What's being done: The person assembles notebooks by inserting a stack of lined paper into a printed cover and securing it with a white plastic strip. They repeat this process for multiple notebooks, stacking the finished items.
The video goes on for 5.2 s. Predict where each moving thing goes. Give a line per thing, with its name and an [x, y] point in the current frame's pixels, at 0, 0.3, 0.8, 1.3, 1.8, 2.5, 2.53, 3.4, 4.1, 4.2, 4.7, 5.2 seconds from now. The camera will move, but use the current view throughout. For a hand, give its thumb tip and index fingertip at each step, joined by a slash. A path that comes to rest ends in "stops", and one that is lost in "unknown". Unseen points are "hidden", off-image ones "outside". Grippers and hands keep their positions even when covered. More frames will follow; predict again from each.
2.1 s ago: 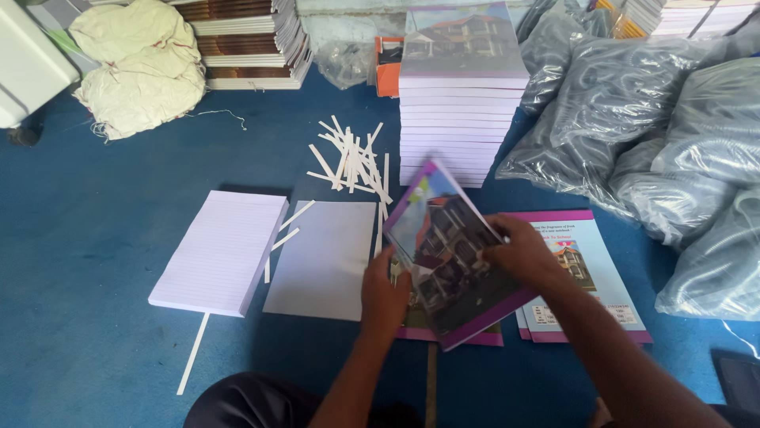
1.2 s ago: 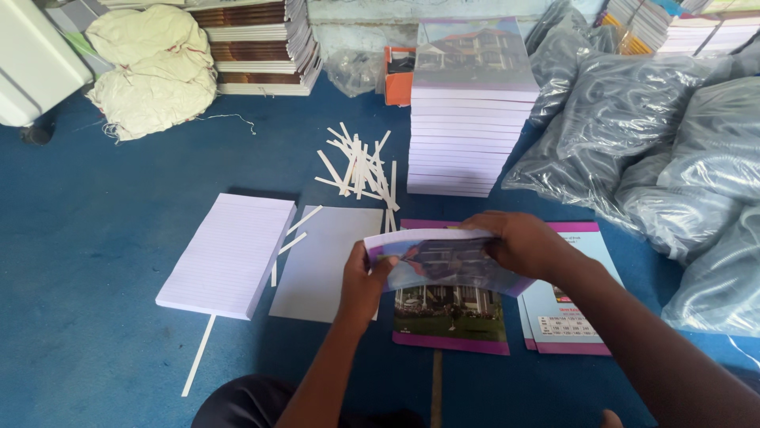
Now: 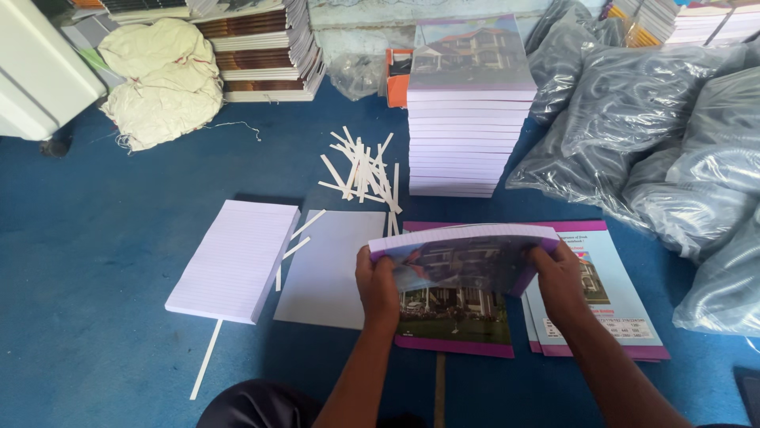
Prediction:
notebook with purple house-print cover: [462, 256] [461, 256] [460, 254] [460, 254] [463, 260] [460, 260] [460, 260] [461, 260] [471, 257] [466, 250] [458, 222] [474, 233]
left hand: [387, 257]/[390, 245] [388, 256]/[392, 247] [390, 257]/[394, 244] [392, 260]/[389, 245] [392, 261]/[396, 250] [393, 258]/[397, 248] [393, 258]/[396, 248] [391, 258]/[395, 250] [390, 260]/[363, 245] [392, 262]/[357, 252] [432, 241]/[417, 220] [435, 243]/[424, 228]
right hand: [528, 252]/[521, 244] [525, 260]/[520, 248] [523, 259]/[517, 248] [525, 265]/[518, 261] [539, 251]/[548, 214] [433, 277]/[430, 218] [435, 273]/[432, 222] [438, 265]/[438, 248] [440, 250]/[435, 242] [450, 240]/[450, 230] [493, 219]/[490, 210] [502, 242]/[504, 244]

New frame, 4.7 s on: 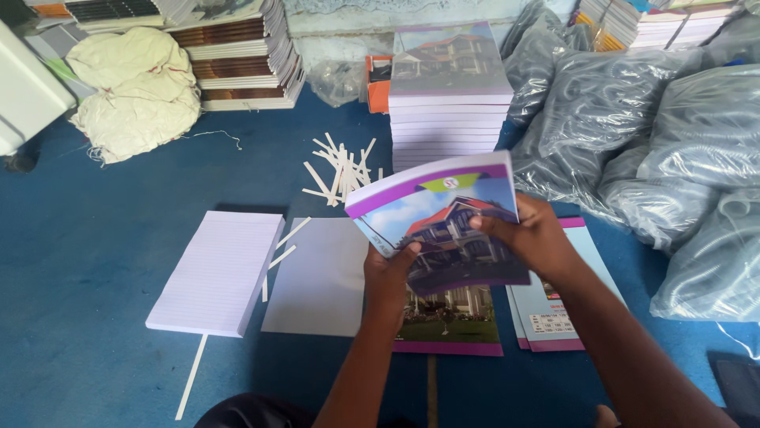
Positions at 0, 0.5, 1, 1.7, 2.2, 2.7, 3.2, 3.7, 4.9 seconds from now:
notebook with purple house-print cover: [442, 226] [458, 237] [450, 250] stops
left hand: [417, 246]/[402, 226] [420, 248]/[409, 233] [417, 263]/[405, 251] [415, 266]/[400, 252] [412, 264]/[396, 245] [402, 284]/[390, 263] [397, 292]/[388, 270] [394, 296]/[383, 276] [394, 295]/[385, 280]
right hand: [475, 222]/[472, 213] [485, 244]/[488, 245] [472, 255]/[484, 247] [473, 259]/[480, 246] [475, 259]/[478, 249] [472, 274]/[481, 251] [484, 289]/[483, 259] [481, 293]/[484, 270] [481, 296]/[481, 280]

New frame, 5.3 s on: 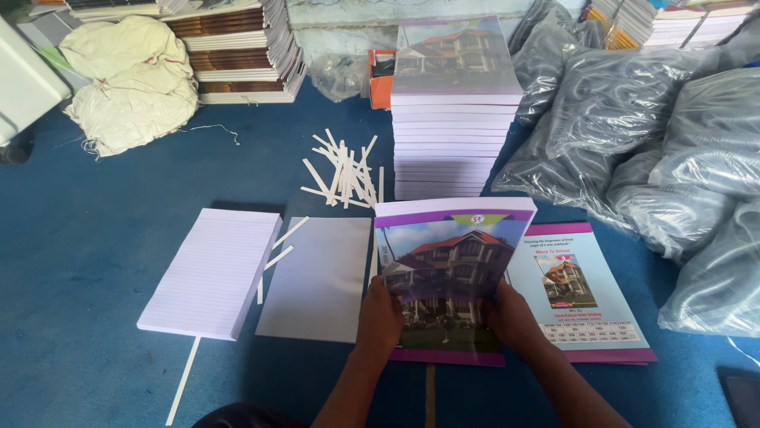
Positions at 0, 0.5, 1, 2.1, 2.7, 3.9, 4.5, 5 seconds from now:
notebook with purple house-print cover: [450, 250] [449, 254] [451, 254] [449, 253] [448, 255] [447, 248] [452, 225] [467, 164]
left hand: [395, 300]/[385, 283] [411, 296]/[373, 251] [413, 282]/[369, 232] [393, 293]/[381, 256] [388, 303]/[376, 277] [389, 298]/[381, 280] [394, 301]/[381, 284] [395, 262]/[397, 236]
right hand: [485, 303]/[483, 284] [485, 301]/[483, 286] [484, 302]/[484, 287] [483, 302]/[483, 292] [482, 300]/[480, 289] [488, 303]/[484, 293] [501, 302]/[504, 294] [529, 263]/[518, 251]

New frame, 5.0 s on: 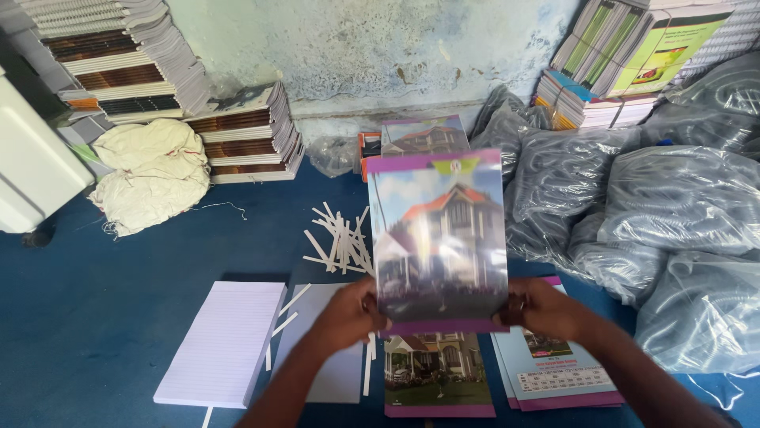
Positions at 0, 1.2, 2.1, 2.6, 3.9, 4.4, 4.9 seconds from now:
notebook with purple house-print cover: [439, 241] [426, 137] [423, 141] [423, 145] stops
left hand: [386, 324]/[388, 302] [382, 180]/[377, 179] [383, 173]/[381, 175] [384, 174]/[381, 178] [383, 172]/[386, 169] [386, 170]/[387, 174] [373, 170]/[354, 161]
right hand: [497, 320]/[488, 311] [477, 176]/[487, 177] [470, 170]/[473, 175] [471, 169]/[470, 175] [470, 176]/[467, 159] [476, 159]/[464, 164] [498, 150]/[482, 147]

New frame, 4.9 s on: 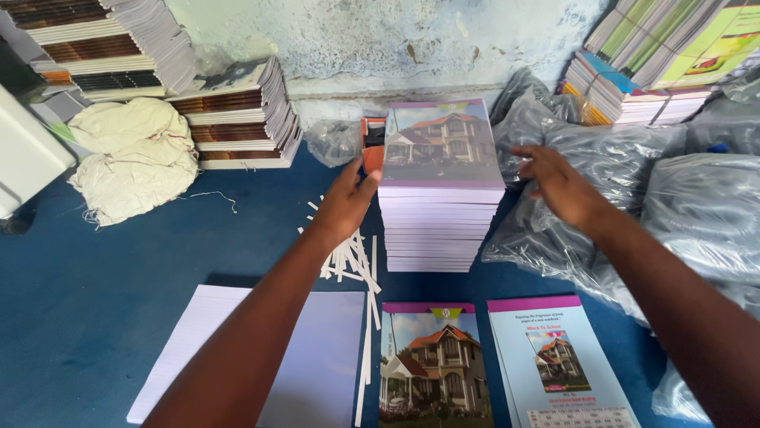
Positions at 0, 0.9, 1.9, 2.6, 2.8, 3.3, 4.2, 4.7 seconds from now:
left hand: [379, 175]/[357, 159] [388, 330]/[378, 307] [399, 405]/[386, 377] [401, 414]/[387, 384] stops
right hand: [535, 157]/[513, 150] [505, 318]/[496, 301] [479, 400]/[475, 374] [470, 408]/[471, 379] [470, 412]/[472, 384] [471, 416]/[470, 387] [465, 417]/[470, 385] [462, 416]/[469, 385]

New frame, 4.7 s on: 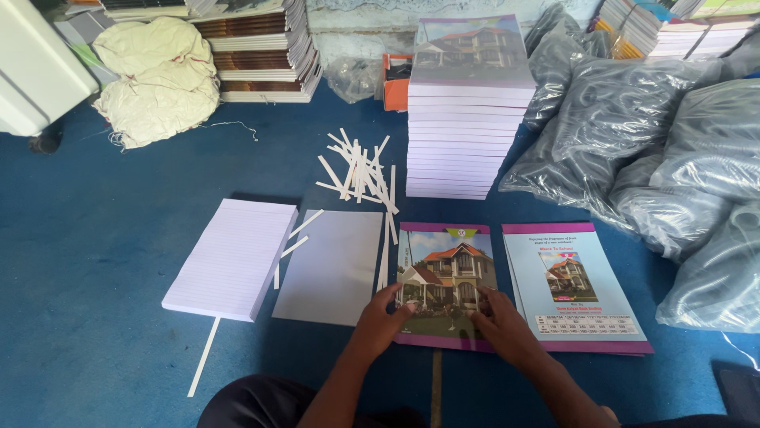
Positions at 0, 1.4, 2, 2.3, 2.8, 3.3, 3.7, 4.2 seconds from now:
left hand: [413, 306]/[399, 283] [261, 276]/[258, 275] [264, 286]/[246, 269] [261, 284]/[248, 268] [263, 279]/[247, 264] [261, 279]/[247, 263] [259, 279]/[244, 264] [256, 276]/[239, 266]
right hand: [471, 312]/[478, 290] [471, 311]/[480, 287] [472, 313]/[481, 288] [474, 310]/[479, 285] [466, 306]/[471, 279] [435, 289]/[443, 264] [345, 254]/[352, 241] [279, 234]/[284, 240]

